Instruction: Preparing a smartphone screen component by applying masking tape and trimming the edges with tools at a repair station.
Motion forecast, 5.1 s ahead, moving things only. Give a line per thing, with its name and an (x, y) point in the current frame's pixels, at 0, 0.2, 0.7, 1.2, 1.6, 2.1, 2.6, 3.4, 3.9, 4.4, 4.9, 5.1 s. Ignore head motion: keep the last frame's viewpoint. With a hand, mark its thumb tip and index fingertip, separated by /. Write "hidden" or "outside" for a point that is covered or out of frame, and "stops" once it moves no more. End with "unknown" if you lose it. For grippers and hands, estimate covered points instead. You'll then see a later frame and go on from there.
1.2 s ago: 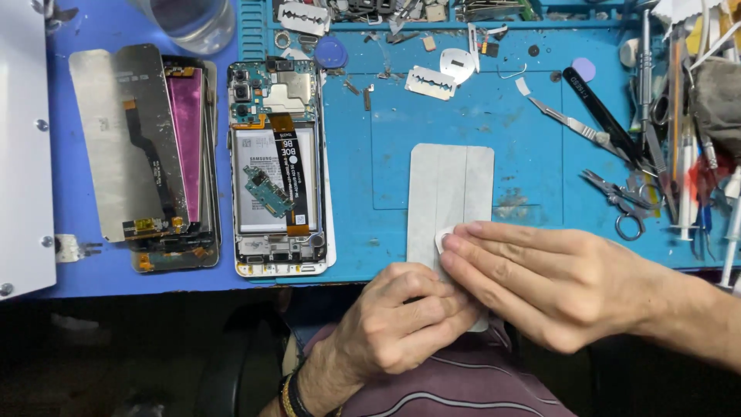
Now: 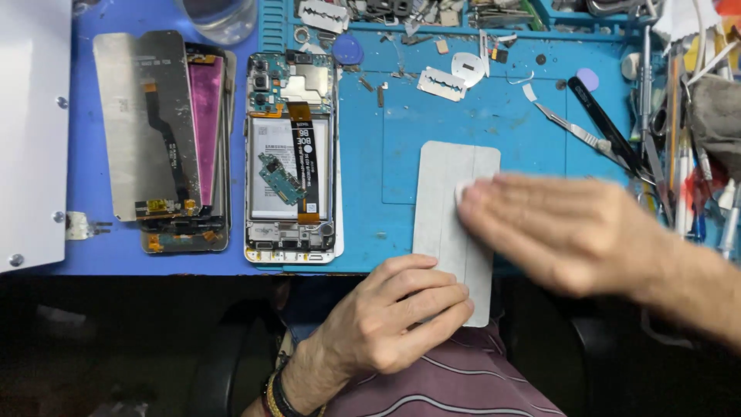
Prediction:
small white plastic pick: (464, 193) (467, 164) (451, 206) (427, 251) (439, 143) (432, 142) (433, 152) (478, 170) (491, 177) (493, 200) (478, 241) (499, 189)
left hand: (459, 311)/(466, 303) (453, 314)/(456, 309) (437, 310)/(445, 301) (428, 310)/(431, 309) (430, 307)/(433, 307) (425, 300)/(433, 307) (425, 305)/(433, 308) (433, 305)/(436, 314) (433, 299)/(431, 319) (437, 300)/(429, 324) stops
right hand: (487, 226)/(462, 212) (481, 219)/(456, 209) (476, 253)/(452, 241) (457, 265)/(432, 250) (460, 198)/(436, 188) (458, 199)/(427, 190) (462, 210)/(433, 202) (495, 234)/(471, 225) (498, 244)/(478, 234) (512, 261)/(485, 245) (510, 275)/(486, 258) (513, 248)/(490, 235)

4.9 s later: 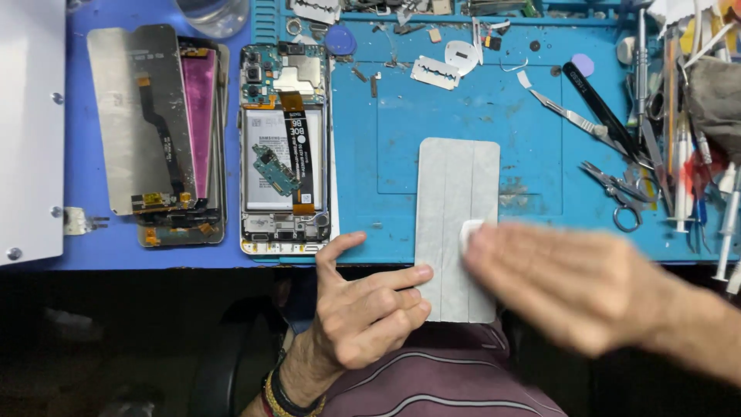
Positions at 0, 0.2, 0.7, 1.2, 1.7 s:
screen panel covered in white masking tape: (457, 229) (454, 226) (457, 227) (460, 226) (470, 253)
small white plastic pick: (470, 234) (490, 182) (486, 210) (460, 272) (585, 155)
left hand: (427, 289)/(420, 317) (427, 289)/(419, 316) (430, 292)/(425, 313) (430, 291)/(424, 313) (449, 335)/(456, 356)
right hand: (503, 267)/(478, 250) (505, 240)/(482, 228) (516, 253)/(489, 231) (497, 283)/(474, 268) (613, 191)/(604, 158)

